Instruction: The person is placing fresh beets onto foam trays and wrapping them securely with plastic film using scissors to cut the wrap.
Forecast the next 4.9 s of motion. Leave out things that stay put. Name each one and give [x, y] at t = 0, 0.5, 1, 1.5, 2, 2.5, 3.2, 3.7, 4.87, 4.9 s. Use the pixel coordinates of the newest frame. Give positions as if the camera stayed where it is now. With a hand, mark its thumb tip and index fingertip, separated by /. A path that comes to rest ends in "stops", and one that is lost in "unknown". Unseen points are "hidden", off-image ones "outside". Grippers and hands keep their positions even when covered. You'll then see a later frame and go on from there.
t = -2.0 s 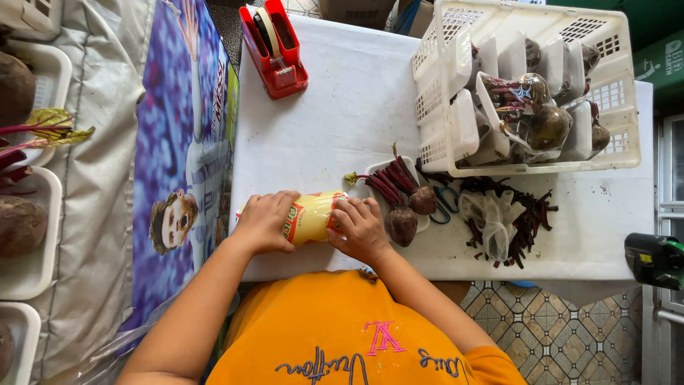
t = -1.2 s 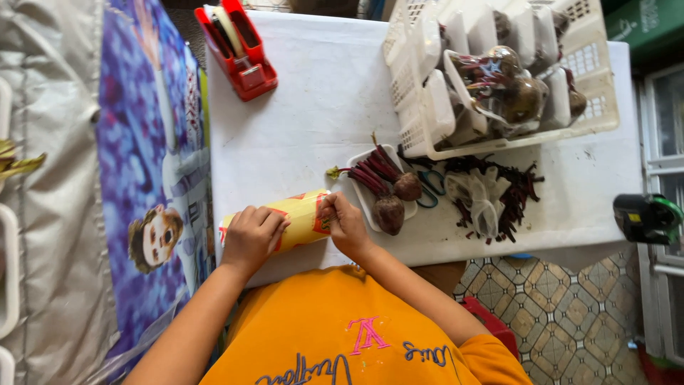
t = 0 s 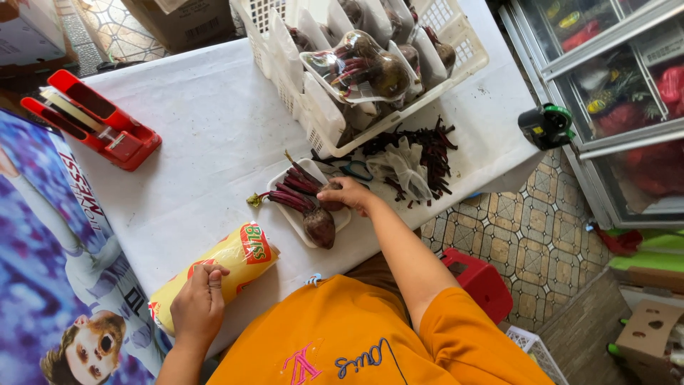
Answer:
yellow plastic wrap roll: [214, 277] [216, 277] [241, 264] [249, 258] [251, 271] [226, 274] [220, 298] stops
foam tray with two beets: [307, 203] [304, 211] [354, 226] [308, 195] [243, 203] [259, 224] [258, 241] [252, 242] [268, 263] [268, 264]
left hand: [214, 272]/[221, 275] [216, 265]/[220, 250] [256, 256]/[257, 260] [274, 272]/[276, 279] [282, 288]/[273, 294] [317, 273]/[306, 285] [343, 302]/[336, 303] [331, 285]/[328, 285] [238, 151]/[238, 154] [241, 157]/[238, 159]
right hand: [318, 195]/[329, 180] [314, 209]/[324, 191] [376, 232]/[371, 210] [342, 190]/[332, 176] [264, 198]/[268, 190] [278, 228]/[282, 203] [288, 248]/[268, 220] [286, 255]/[267, 223] [300, 275]/[277, 222] [302, 273]/[279, 222]

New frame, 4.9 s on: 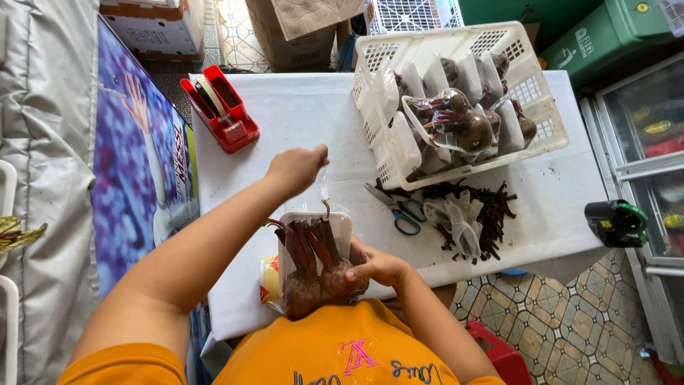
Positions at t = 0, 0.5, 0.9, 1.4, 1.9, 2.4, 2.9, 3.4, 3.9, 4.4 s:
left hand: [324, 162]/[320, 163] [326, 181]/[318, 180] [325, 175]/[316, 177] [293, 217]/[292, 204] [284, 207]/[293, 186] [258, 195]/[254, 174] [261, 228]/[259, 231] [263, 202]/[271, 215] [265, 204]/[271, 219] [286, 212]/[293, 226]
right hand: [345, 279]/[334, 229] [345, 197]/[322, 222] [352, 198]/[350, 203] [353, 210]/[352, 216] [356, 211]/[351, 215] [357, 211]/[355, 220] stops

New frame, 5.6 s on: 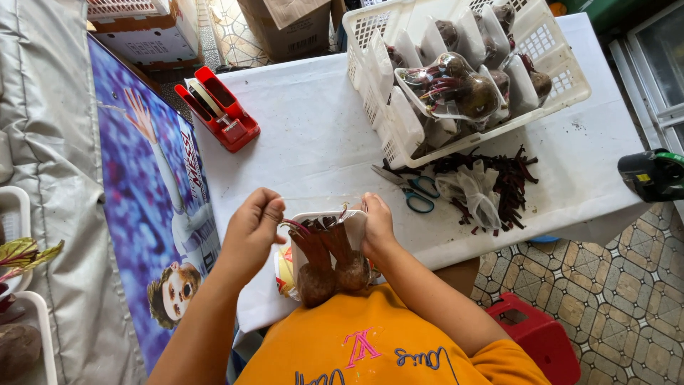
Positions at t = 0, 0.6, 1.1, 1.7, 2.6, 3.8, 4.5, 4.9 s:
yellow plastic wrap roll: [285, 272] [285, 272] [285, 272] [285, 272] [285, 272] hidden [289, 252] [301, 213]
foam tray with two beets: [329, 255] [332, 255] [340, 256] [339, 253] [330, 244] [330, 205] [331, 201] [321, 215]
left hand: [277, 199]/[285, 211] [293, 221]/[293, 225] [312, 242]/[322, 234] [304, 256]/[312, 226] [308, 233]/[319, 224] [300, 189]/[311, 191] [310, 182]/[328, 183] [306, 198]/[329, 203]
right hand: [367, 196]/[359, 197] [372, 212]/[366, 217] [369, 232]/[368, 239] [371, 235]/[370, 240] [374, 227]/[368, 227] [325, 246]/[303, 247] [331, 251]/[309, 247] [373, 214]/[381, 203]

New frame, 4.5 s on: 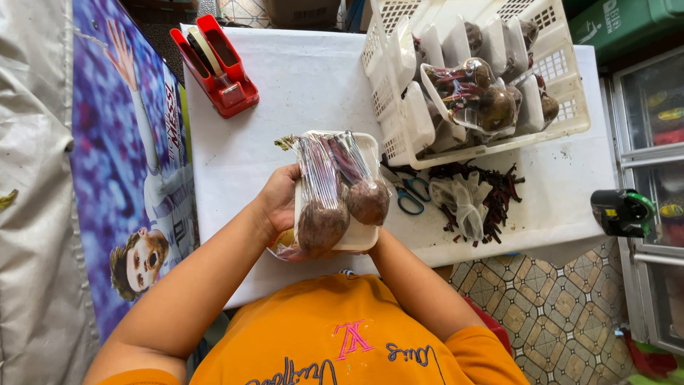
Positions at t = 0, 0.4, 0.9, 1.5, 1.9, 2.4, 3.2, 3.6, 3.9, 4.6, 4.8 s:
yellow plastic wrap roll: [289, 242] [306, 201] [323, 162] [324, 152] [325, 156] [319, 160] [315, 149] stops
foam tray with two beets: [337, 192] [322, 205] [327, 221] [312, 237] [313, 238] [311, 239] [315, 238] [318, 242] [317, 242] [316, 238] [312, 237]
left hand: [318, 170]/[337, 174] [310, 185]/[333, 195] [311, 198]/[333, 206] [299, 220]/[317, 225] [300, 219]/[318, 226] [300, 220]/[315, 228] [304, 218]/[321, 226] [280, 231]/[275, 215] [262, 220]/[240, 207] [304, 187]/[315, 196] [297, 185]/[311, 193]
right hand: [325, 244]/[302, 236] [367, 210]/[375, 200] [348, 160]/[362, 147] [349, 137]/[363, 132] [351, 153]/[365, 139] [357, 162]/[378, 156] [329, 189]/[321, 194] [329, 191]/[322, 197] [330, 194]/[323, 195] [332, 190]/[325, 193] [336, 187]/[331, 194]

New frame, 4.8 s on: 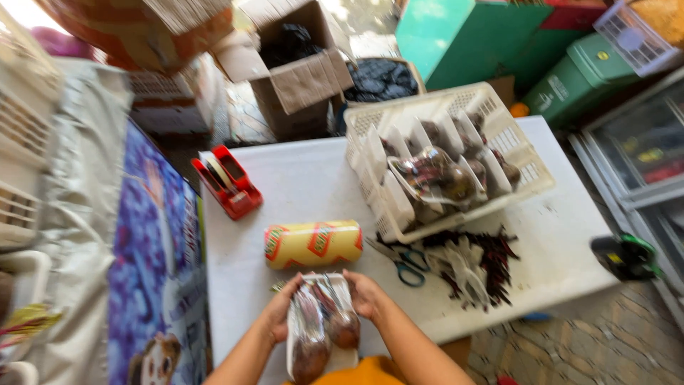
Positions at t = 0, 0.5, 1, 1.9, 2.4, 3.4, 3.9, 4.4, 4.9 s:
foam tray with two beets: [323, 324] [320, 323] [318, 323] [316, 304] [325, 302] [335, 333] [339, 320] [337, 330] [343, 332]
blue-handled scissors: [399, 258] [395, 255] [404, 278] [335, 254] [295, 275] hidden hidden hidden hidden
left hand: [304, 275]/[317, 281] [301, 274]/[313, 275] [301, 269]/[318, 283] [299, 272]/[318, 279] [301, 277]/[307, 272] [323, 270]/[340, 285] [318, 262]/[331, 275] [285, 271]/[314, 273] [278, 245]/[313, 255]
right hand: [342, 271]/[337, 278] [412, 269]/[406, 254] [422, 295]/[413, 269] [330, 273]/[317, 257] [302, 292]/[294, 267] [360, 280]/[360, 281] [371, 260]/[363, 259] [368, 274]/[359, 274] [376, 274]/[369, 276]

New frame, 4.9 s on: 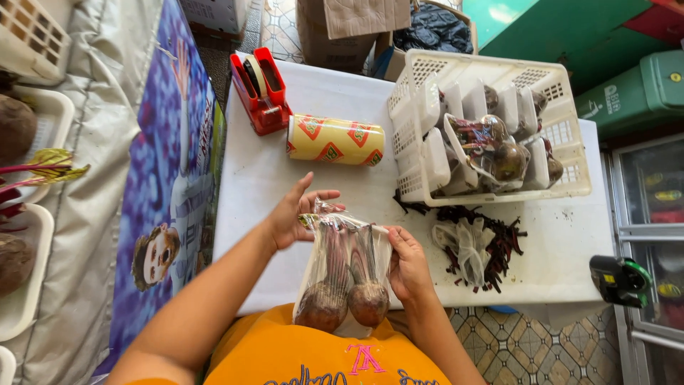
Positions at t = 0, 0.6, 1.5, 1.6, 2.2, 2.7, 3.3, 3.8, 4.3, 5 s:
foam tray with two beets: [345, 276] [347, 275] [333, 252] [334, 253] [337, 261] [327, 261] [327, 255] [314, 249] stops
left hand: [306, 173]/[336, 194] [332, 226]/[338, 235] [317, 263]/[325, 237] [324, 269]/[327, 238] [317, 254]/[332, 249] [302, 253]/[334, 258] [301, 235]/[331, 237] [284, 259]/[306, 243] [293, 268]/[302, 245] [304, 269]/[309, 241]
right hand: [394, 231]/[385, 231] [398, 234]/[388, 234] [388, 257]/[373, 253] [385, 254]/[367, 253] [399, 249]/[389, 256] [385, 247]/[380, 256] [390, 255]/[383, 259] [370, 265]/[370, 269] [395, 254]/[391, 259] [375, 267]/[366, 270]

